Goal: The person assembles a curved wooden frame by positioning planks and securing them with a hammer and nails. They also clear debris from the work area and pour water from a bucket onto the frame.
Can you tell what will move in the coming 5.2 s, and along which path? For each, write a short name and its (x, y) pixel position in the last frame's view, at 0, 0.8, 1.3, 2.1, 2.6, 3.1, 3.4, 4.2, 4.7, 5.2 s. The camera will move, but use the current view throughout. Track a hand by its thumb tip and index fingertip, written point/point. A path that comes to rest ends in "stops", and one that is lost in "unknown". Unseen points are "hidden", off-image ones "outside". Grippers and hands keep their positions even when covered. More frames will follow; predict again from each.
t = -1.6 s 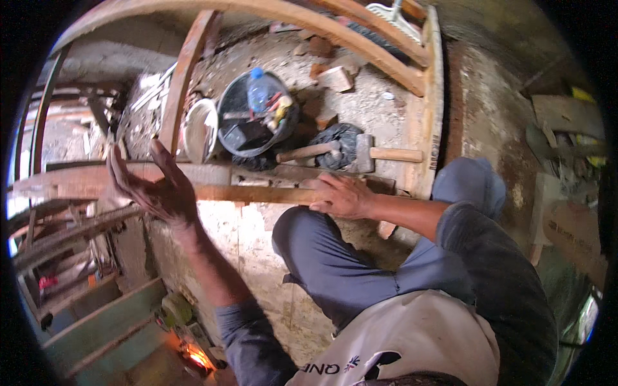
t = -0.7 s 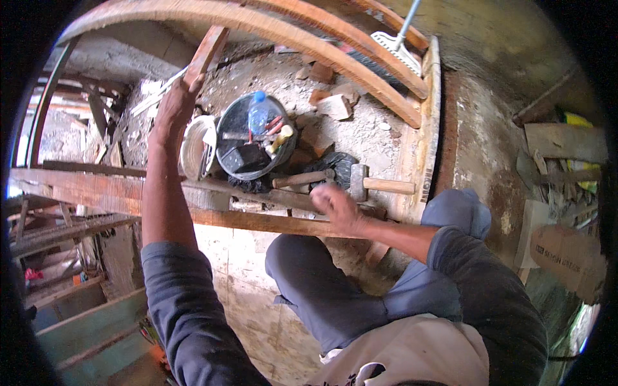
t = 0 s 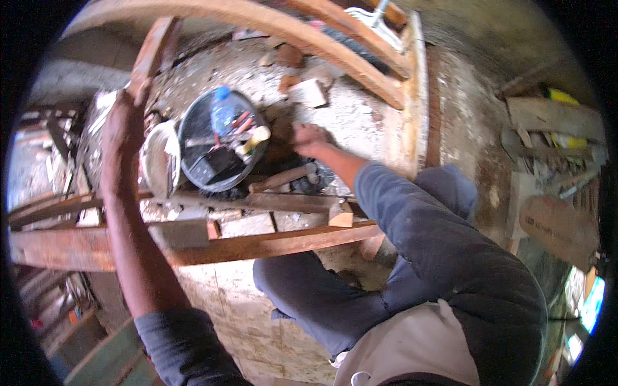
brown brick shard: (284, 133) (448, 120) (488, 95) stops
orange brick wedge: (308, 159) (308, 159) (308, 159) (274, 152) (314, 151) (490, 119) (497, 108) stops
flat gray stone fragment: (320, 75) (320, 75) (320, 75) (320, 75) (320, 75) (320, 75) (320, 75) (320, 74) (357, 134) (478, 88)
right hand: (292, 147)/(297, 126) (459, 122)/(451, 117) (412, 99)/(409, 94) (286, 155)/(283, 139) (319, 163)/(319, 135) (495, 117)/(500, 115) (416, 107)/(417, 102) (342, 91)/(343, 87) (353, 138)/(350, 127) (484, 90)/(488, 85)

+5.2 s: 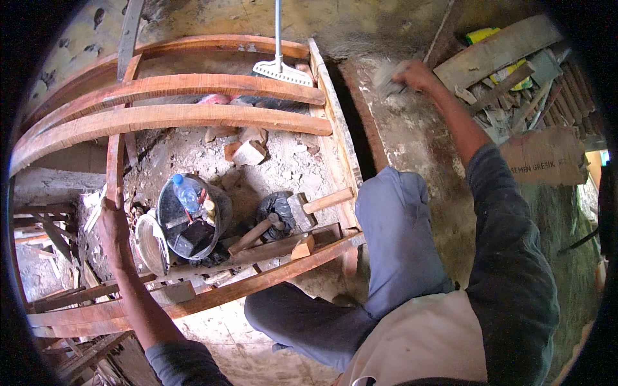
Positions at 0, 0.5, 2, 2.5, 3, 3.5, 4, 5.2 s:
whitish brick block: (249, 153) (249, 153) (252, 140) (249, 157) (320, 164) (420, 102) stops
right hand: (394, 77)/(398, 70) (307, 164)/(306, 162) (243, 149)/(255, 135) (247, 164)/(252, 141) (321, 168)/(311, 141) (426, 94)/(425, 97) (278, 181)/(276, 174) (234, 167)/(230, 159)

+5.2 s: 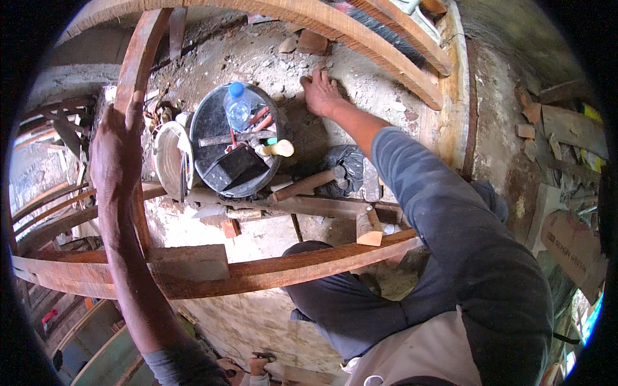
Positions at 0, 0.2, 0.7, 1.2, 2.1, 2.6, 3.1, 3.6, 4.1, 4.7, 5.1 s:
small orange brick fragment: (313, 83) (319, 88) (431, 132) hidden hidden hidden hidden hidden hidden hidden hidden
pale stone chunk: hidden hidden hidden hidden hidden (341, 27) (332, 39) (330, 63) (387, 138) (538, 113) hidden
left hand: (139, 96)/(125, 121) (139, 94)/(127, 121) (140, 94)/(123, 105) (143, 94)/(127, 116) (138, 105)/(127, 128) (134, 105)/(125, 113) (139, 98)/(131, 118) (140, 99)/(130, 116) (138, 101)/(123, 108) (144, 97)/(129, 118) (140, 95)/(128, 117)
right hand: (308, 93)/(305, 81) (313, 102)/(310, 91) (432, 140)/(419, 117) (505, 108)/(498, 107) (320, 36)/(338, 28) (332, 41)/(355, 32) (317, 51)/(342, 34) (322, 74)/(336, 51) (397, 158)/(385, 122) (535, 108)/(535, 109) (360, 110)/(362, 100)

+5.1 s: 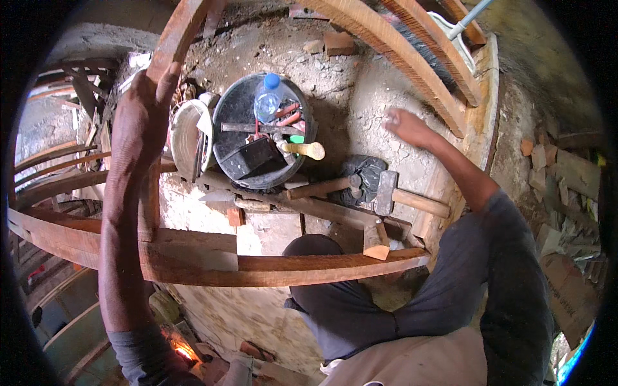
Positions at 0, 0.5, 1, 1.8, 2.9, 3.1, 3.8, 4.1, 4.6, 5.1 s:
reddish-brown brick chunk: (340, 43) (340, 43) (340, 43) (314, 64) (289, 77) (289, 75) (317, 81) (381, 145) (520, 153) (540, 157)
left hand: (176, 66)/(157, 87) (172, 71)/(156, 99) (164, 76)/(150, 80) (170, 73)/(155, 91) (169, 77)/(154, 102) (169, 75)/(153, 100) (174, 71)/(158, 94) (173, 72)/(153, 89) (168, 75)/(151, 89) (168, 75)/(148, 85)
right hand: (386, 124)/(389, 114) (350, 59)/(364, 42) (334, 39)/(344, 30) (333, 63)/(341, 48) (289, 89)/(297, 71) (286, 87)/(294, 66) (316, 86)/(336, 68) (387, 146)/(387, 117) (535, 155)/(525, 148) (521, 107)/(521, 104)

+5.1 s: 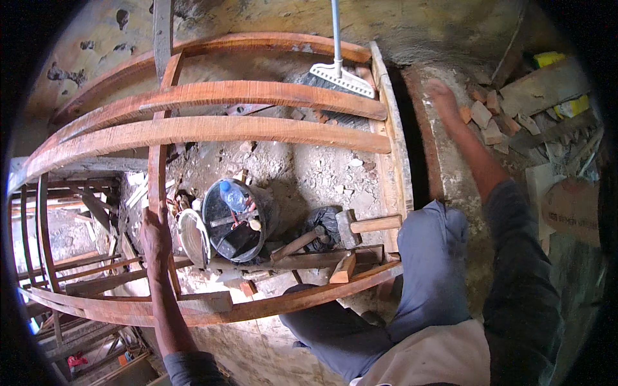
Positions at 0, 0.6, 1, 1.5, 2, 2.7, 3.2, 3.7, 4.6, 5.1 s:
white broom with blue handle: (341, 80) (341, 79) (349, 60) (515, 76) (509, 92) (533, 102) (520, 111) (536, 122) stops
right hand: (429, 86)/(431, 83) (320, 38)/(326, 24) (360, 16)/(362, 1) unknown

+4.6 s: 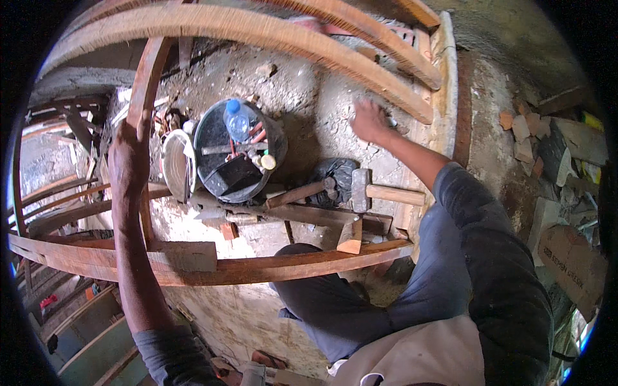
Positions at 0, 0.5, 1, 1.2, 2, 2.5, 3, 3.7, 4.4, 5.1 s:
dark tool bucket: (238, 152) (238, 152) (238, 152) (238, 152) (238, 152) (238, 152) (238, 152) (238, 152) (210, 131) (195, 117)
small orange brick fragment: (366, 54) (366, 54) (362, 60) (362, 62) (350, 99) (337, 136) (526, 151) hidden hidden hidden
left hand: (145, 114)/(135, 126) (145, 116)/(136, 135) (142, 123)/(134, 130) (138, 127)/(131, 129) (142, 118)/(133, 128) (142, 116)/(130, 124) (144, 107)/(135, 118) (156, 102)/(143, 117) (156, 106)/(143, 124) (150, 102)/(145, 114)

